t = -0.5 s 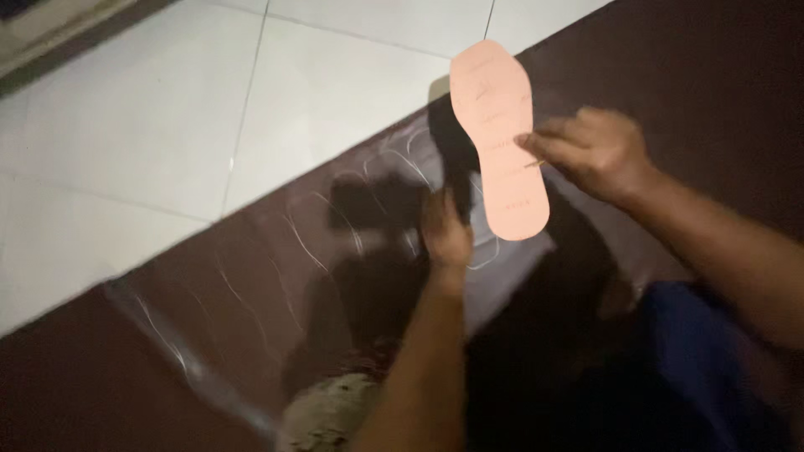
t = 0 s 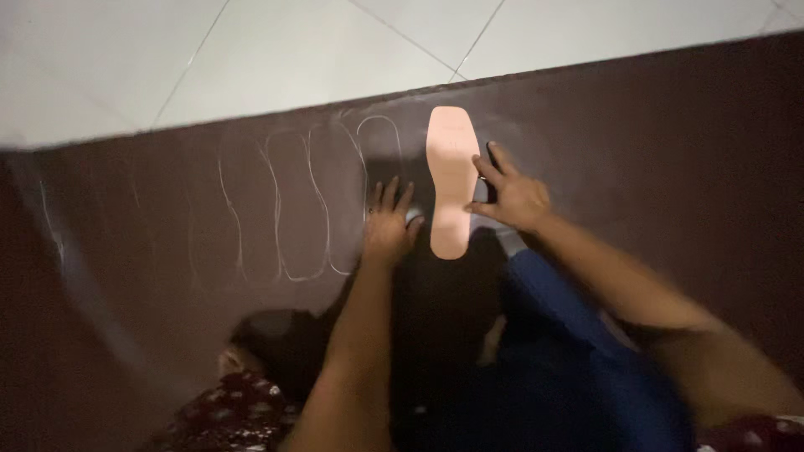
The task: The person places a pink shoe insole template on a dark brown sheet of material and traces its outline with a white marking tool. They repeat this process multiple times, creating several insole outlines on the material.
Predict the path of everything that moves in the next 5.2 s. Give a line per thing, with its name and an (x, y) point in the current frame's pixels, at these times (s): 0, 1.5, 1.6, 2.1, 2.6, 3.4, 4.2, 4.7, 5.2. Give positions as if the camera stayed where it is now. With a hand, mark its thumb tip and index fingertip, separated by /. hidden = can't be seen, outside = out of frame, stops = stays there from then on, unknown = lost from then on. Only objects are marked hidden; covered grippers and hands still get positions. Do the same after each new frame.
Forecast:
pink shoe insole template: (452, 181) (435, 186) (435, 185) (435, 185) (434, 185) (437, 186) (437, 185) (443, 180) (442, 180)
left hand: (420, 223)/(410, 186) (429, 221)/(413, 171) (429, 221)/(413, 173) (429, 222)/(414, 172) (427, 223)/(414, 172) (430, 225)/(416, 171) (432, 243)/(424, 178) (465, 217)/(453, 198) (439, 232)/(435, 225)
right hand: (468, 214)/(478, 158) (447, 217)/(456, 157) (448, 216)/(458, 158) (447, 216)/(457, 160) (446, 217)/(453, 159) (448, 217)/(456, 160) (446, 217)/(455, 160) (469, 161)/(470, 162) (418, 251)/(417, 243)

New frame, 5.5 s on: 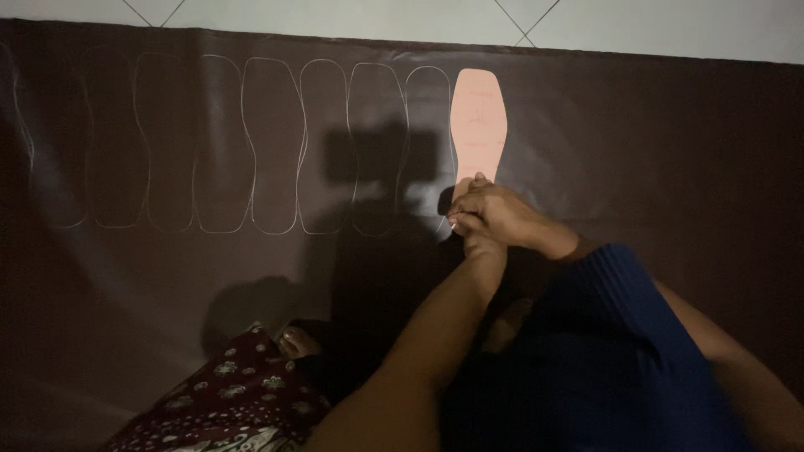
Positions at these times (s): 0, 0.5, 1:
left hand: (476, 205)/(466, 192) (479, 221)/(472, 197) (479, 199)/(475, 147)
right hand: (456, 223)/(452, 215) (460, 193)/(461, 194) (462, 98)/(465, 97)

